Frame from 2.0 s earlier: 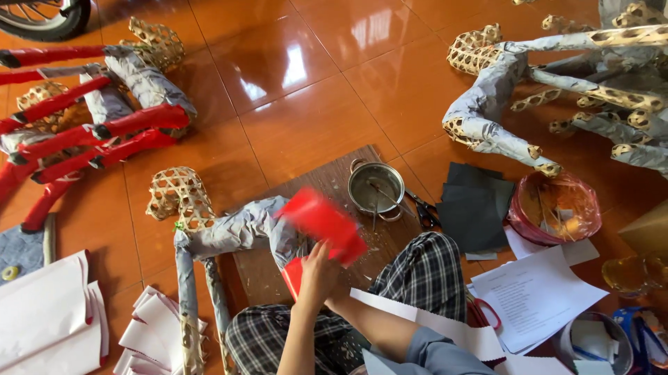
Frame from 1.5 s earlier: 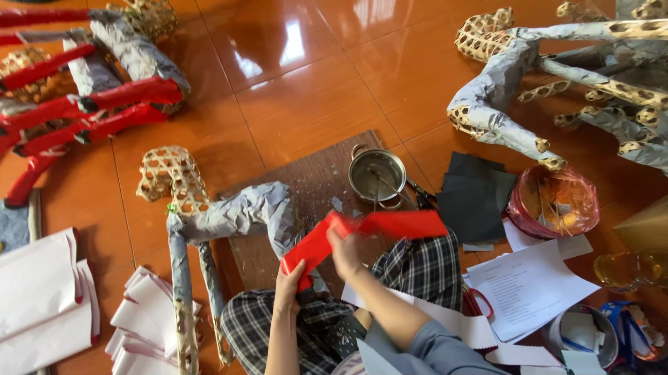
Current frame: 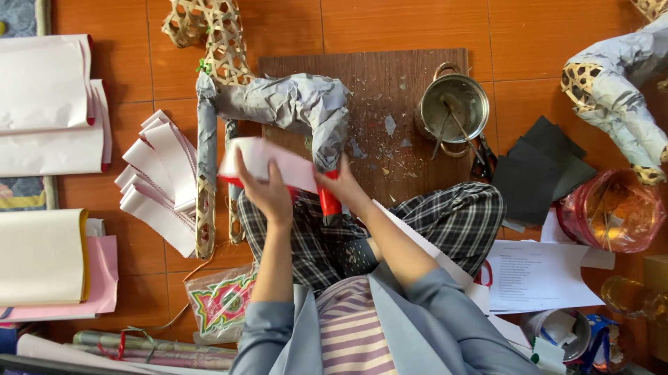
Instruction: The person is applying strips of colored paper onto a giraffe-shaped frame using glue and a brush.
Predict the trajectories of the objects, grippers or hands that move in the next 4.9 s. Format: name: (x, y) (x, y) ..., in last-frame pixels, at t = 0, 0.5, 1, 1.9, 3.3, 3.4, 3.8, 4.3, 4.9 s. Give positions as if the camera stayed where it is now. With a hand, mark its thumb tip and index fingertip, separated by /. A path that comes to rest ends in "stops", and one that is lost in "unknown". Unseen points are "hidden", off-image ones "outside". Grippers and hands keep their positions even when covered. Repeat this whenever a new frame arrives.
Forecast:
red paper strip: (284, 171) (358, 163) (354, 160) (322, 183) (340, 154) (338, 154) (327, 170) stops
left hand: (273, 161)/(236, 148) (324, 176)/(284, 156) (332, 178)/(317, 163) (340, 187)/(318, 161) (321, 161)/(328, 164) (324, 160)/(329, 163) (326, 164)/(330, 163) (334, 166)/(335, 165) (339, 170)/(307, 146)
right hand: (318, 170)/(322, 161) (341, 169)/(337, 166) (346, 166)/(341, 165) (308, 162)/(312, 168) (394, 133)/(384, 139) (371, 158)/(370, 160) (316, 203)/(329, 180) (319, 200)/(335, 175) (322, 138)/(325, 149)

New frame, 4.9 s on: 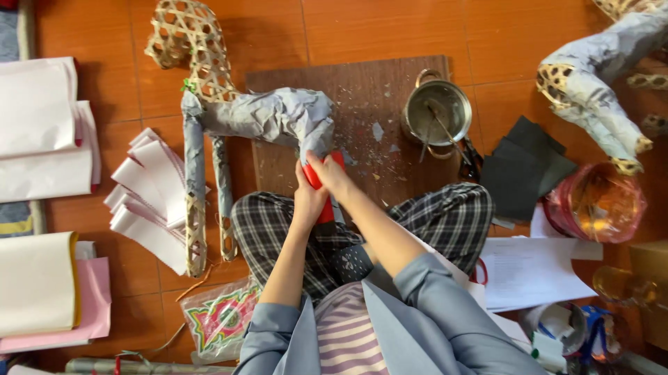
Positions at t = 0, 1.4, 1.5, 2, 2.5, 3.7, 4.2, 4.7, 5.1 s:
bamboo giraffe frame wrapped in gray paper: (250, 115) (245, 125) (244, 124) (241, 124) (247, 127) (248, 129) (245, 129) stops
thin glue brush sticks: (438, 125) (443, 120) (437, 117) (421, 143) (319, 170) (358, 134) (420, 128) (432, 141) (432, 141)
left hand: (329, 182)/(297, 160) (309, 153)/(287, 131) (310, 150)/(284, 129) (296, 143)/(289, 129) (278, 151)/(289, 135) (257, 159)/(291, 141) (269, 150)/(299, 135) (294, 171)/(292, 162) (314, 184)/(322, 179)
right hand: (311, 152)/(315, 162) (456, 140)/(458, 135) (446, 136)/(449, 120) (430, 169)/(424, 167) (347, 201)/(335, 180) (375, 181)/(374, 157) (383, 149)/(392, 142) (312, 141)/(323, 143) (314, 138)/(324, 143)

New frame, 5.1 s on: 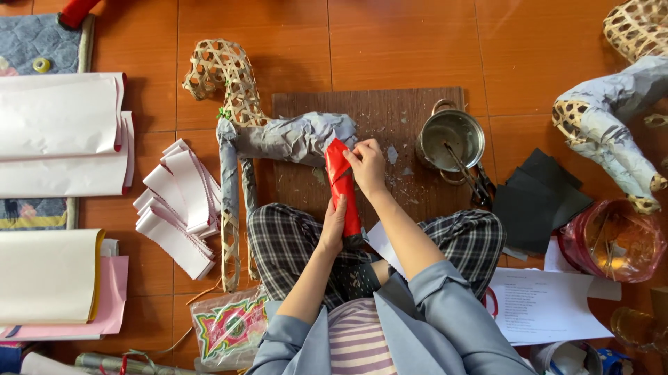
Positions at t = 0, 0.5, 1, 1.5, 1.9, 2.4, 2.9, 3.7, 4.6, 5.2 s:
bamboo giraffe frame wrapped in gray paper: (277, 139) (271, 140) (272, 137) (276, 133) (280, 136) (320, 103) (354, 91) (360, 77) stops
red paper strip: (340, 182) (336, 188) (339, 196) (338, 186) (335, 193) (371, 162) (431, 115) stops
black paper sheet: (524, 213) (524, 213) (524, 213) (524, 213) (524, 213) (524, 213) (524, 213) (530, 191) (536, 205) (389, 214)
left hand: (342, 194)/(349, 191) (332, 172)/(337, 171) (331, 171)/(336, 164) (332, 168)/(335, 167) (226, 222)/(214, 218) (218, 201)/(223, 182) (308, 188)/(297, 173) (293, 200)/(293, 198) (317, 212)/(316, 208) (355, 223)/(378, 219)
right hand: (346, 151)/(355, 156) (337, 154)/(350, 157) (317, 149)/(332, 117) (352, 126)/(361, 114) (348, 206)/(341, 199) (365, 202)/(360, 183) (493, 176)/(496, 181) (505, 183)/(509, 181) (558, 205)/(547, 222) (417, 213)/(392, 214)

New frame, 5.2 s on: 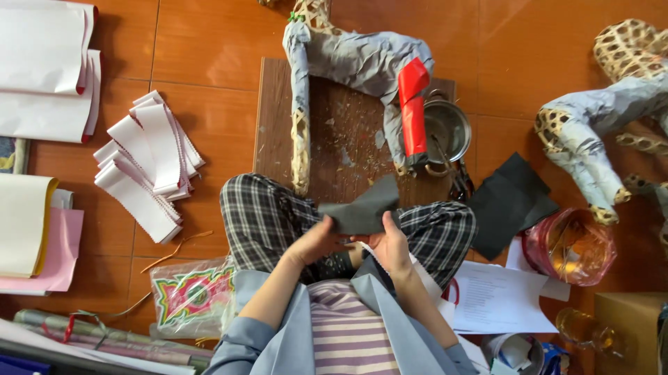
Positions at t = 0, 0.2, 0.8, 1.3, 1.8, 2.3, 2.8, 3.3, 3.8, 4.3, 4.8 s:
bamboo giraffe frame wrapped in gray paper: (344, 59) (344, 59) (344, 59) (344, 59) (344, 59) (349, 74) (345, 69) (349, 69) (348, 71) (351, 71) (352, 67)
black paper sheet: (361, 210) (339, 213) (306, 194) (297, 181) (298, 179) (318, 195) (321, 195) (315, 187) (308, 190) (303, 184) (303, 181)
left hand: (326, 216)/(350, 214) (309, 207)/(318, 205) (279, 197)/(293, 192) (304, 196)/(299, 183) (306, 180)/(300, 171) (315, 168)/(295, 153) (321, 172)/(310, 158) (317, 166)/(313, 162) (319, 168)/(308, 157) (313, 158)/(312, 152) (310, 155)/(309, 151)
right hand: (390, 213)/(364, 211) (374, 221)/(362, 216) (343, 195)/(344, 180) (318, 178)/(323, 172) (310, 162)/(321, 164) (309, 168)/(316, 169) (331, 216)/(329, 208) (319, 175)/(323, 171) (316, 177)/(318, 171) (328, 176)/(325, 174) (301, 203)/(312, 192)

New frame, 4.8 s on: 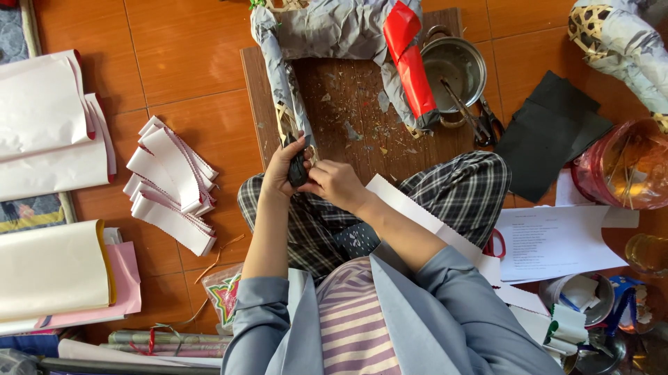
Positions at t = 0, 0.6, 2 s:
black paper sheet: (297, 167) (299, 167) (332, 239)
left hand: (302, 138)/(303, 133) (283, 161)/(282, 150) (299, 185)/(302, 184)
right hand: (300, 189)/(310, 176) (316, 181)/(319, 166) (308, 192)/(300, 167)

